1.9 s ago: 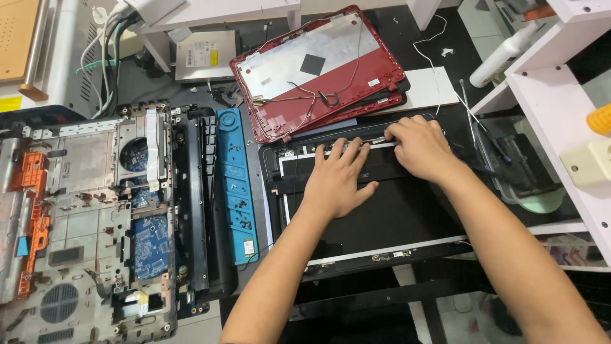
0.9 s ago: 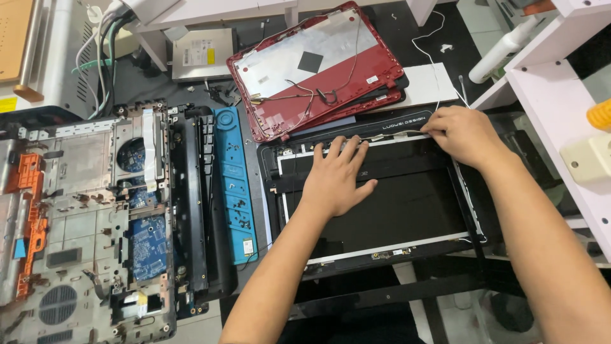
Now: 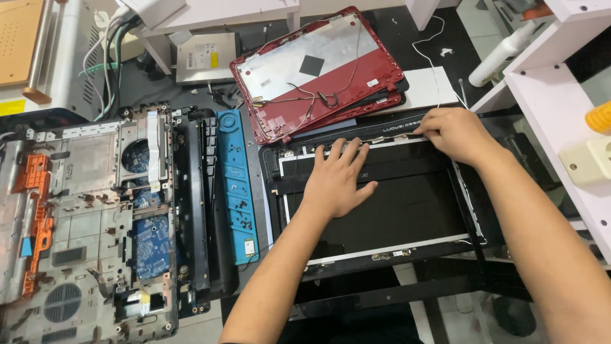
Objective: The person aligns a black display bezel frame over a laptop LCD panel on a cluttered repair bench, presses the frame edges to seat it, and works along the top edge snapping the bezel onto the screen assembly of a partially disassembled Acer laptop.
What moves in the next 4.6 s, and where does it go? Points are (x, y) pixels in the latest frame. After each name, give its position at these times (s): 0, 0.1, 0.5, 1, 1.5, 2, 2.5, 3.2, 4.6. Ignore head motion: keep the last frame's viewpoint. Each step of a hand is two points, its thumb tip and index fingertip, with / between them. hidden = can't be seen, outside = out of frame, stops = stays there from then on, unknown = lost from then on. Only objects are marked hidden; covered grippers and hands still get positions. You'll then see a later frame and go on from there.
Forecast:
left hand: (374, 185)/(363, 144) (374, 184)/(363, 144) (375, 185)/(363, 144) (374, 185)/(362, 145) (374, 186)/(362, 145) (375, 186)/(363, 145) (422, 171)/(408, 133) (429, 173)/(412, 132) (430, 172)/(416, 137)
right hand: (425, 134)/(421, 132) (428, 133)/(424, 131) (429, 135)/(424, 134) (426, 136)/(420, 132) (426, 134)/(421, 131) (430, 141)/(418, 135) (432, 142)/(421, 133) (430, 137)/(427, 136) (468, 139)/(473, 125)

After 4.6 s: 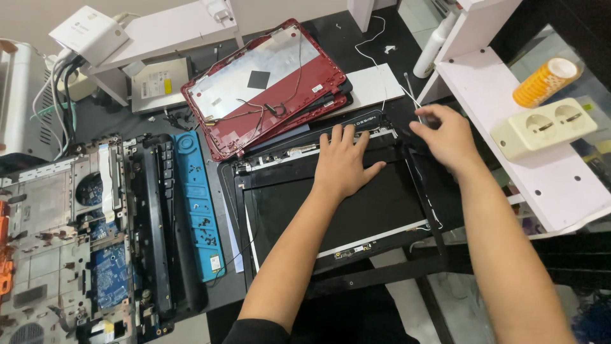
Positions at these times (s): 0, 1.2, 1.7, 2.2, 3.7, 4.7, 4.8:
thin white antenna wire: (378, 71) (378, 71) (378, 71) (380, 70) (383, 67) (400, 68) (402, 67)
left hand: (381, 165)/(364, 134) (290, 327)/(275, 300) (339, 289)/(348, 264) (346, 302)/(346, 269) (349, 305)/(345, 270) stops
right hand: (414, 128)/(418, 115) (391, 281)/(395, 252) (406, 130)/(402, 121) (392, 117)/(393, 114) (391, 115)/(386, 108) (390, 119)/(392, 116) (390, 120)/(391, 117)

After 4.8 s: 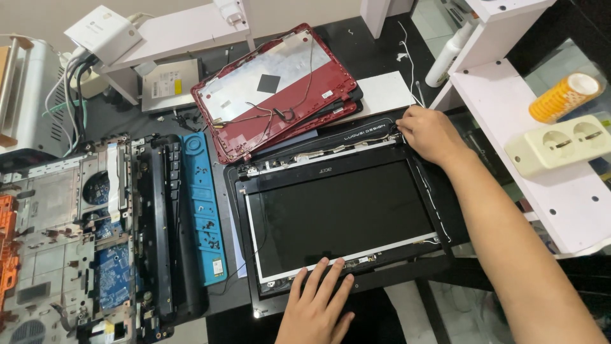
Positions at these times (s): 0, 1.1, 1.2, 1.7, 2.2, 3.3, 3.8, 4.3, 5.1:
thin white antenna wire: (412, 76) (409, 78) (408, 81) (420, 82) (408, 82) (396, 86) stops
left hand: (351, 317)/(349, 278) outside/(282, 343) outside/(277, 338) outside/(276, 335) stops
right hand: (399, 129)/(400, 126) (400, 128)/(400, 123) (399, 127)/(400, 123) (400, 125)/(400, 124) (404, 123)/(403, 104) (418, 109)/(416, 106) (407, 117)/(413, 105) (398, 127)/(396, 121) (397, 124)/(403, 121)

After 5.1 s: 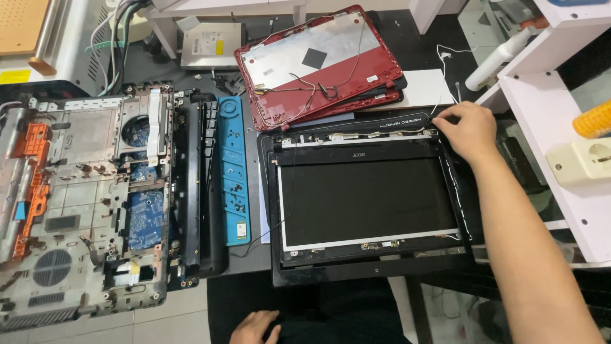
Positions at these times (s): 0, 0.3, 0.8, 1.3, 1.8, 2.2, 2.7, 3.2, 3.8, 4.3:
thin white antenna wire: (444, 81) (444, 82) (445, 81) (444, 81) (446, 83) (465, 81) (463, 96) (464, 96) (451, 83) (443, 80)
right hand: (436, 120)/(442, 119) (436, 121)/(450, 115) (438, 123)/(438, 120) (445, 127)/(438, 121) (448, 126)/(441, 118) (439, 123)/(439, 120) (439, 124)/(438, 121) (439, 120)/(437, 113) (446, 121)/(447, 118) (450, 130)/(447, 122)

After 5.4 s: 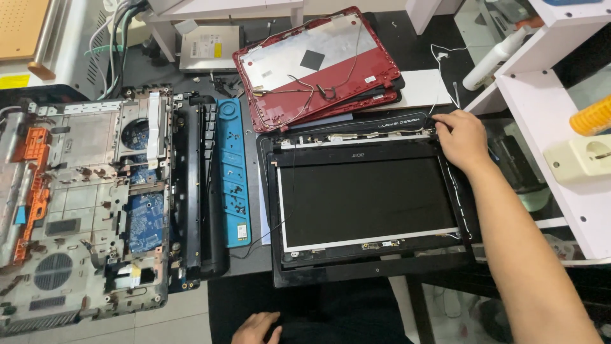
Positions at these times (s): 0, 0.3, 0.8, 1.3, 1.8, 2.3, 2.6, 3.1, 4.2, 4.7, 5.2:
thin white antenna wire: (440, 79) (439, 81) (440, 81) (438, 80) (439, 80) (440, 81) (440, 81) (435, 73) (436, 73) (433, 68) (433, 68)
left hand: (277, 327)/(277, 310) (278, 327)/(278, 311) (277, 329)/(277, 311) (278, 327)/(278, 312) (278, 327)/(278, 311) (278, 327)/(279, 311) (278, 328)/(279, 311) (278, 327)/(278, 310) (281, 331)/(282, 316) (309, 288)/(302, 264) (285, 198)/(280, 188)
right hand: (438, 123)/(435, 118) (444, 121)/(440, 114) (442, 130)/(436, 119) (442, 138)/(437, 120) (439, 126)/(436, 117) (440, 121)/(438, 112) (437, 119)/(439, 112) (432, 118)/(433, 113) (430, 124)/(426, 116) (412, 214)/(444, 185) (450, 194)/(460, 187)

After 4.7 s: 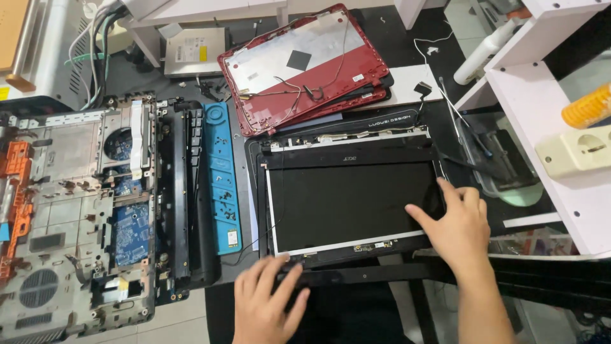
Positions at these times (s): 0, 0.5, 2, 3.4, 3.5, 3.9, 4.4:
black Acer display bezel: (356, 214) (362, 214) (362, 212) (358, 204) (359, 204) (363, 206) (365, 187)
thin black antenna wire: (253, 244) hidden (261, 141) (256, 134) stops
left hand: (304, 291)/(296, 267) (277, 201)/(272, 191) (270, 144)/(264, 135) (261, 134)/(257, 136) stops
right hand: (407, 213)/(438, 182) (445, 192)/(454, 184) (270, 140)/(272, 136) (353, 281)/(350, 252) (352, 279)/(352, 252) (343, 279)/(349, 256) (343, 256)/(351, 234)

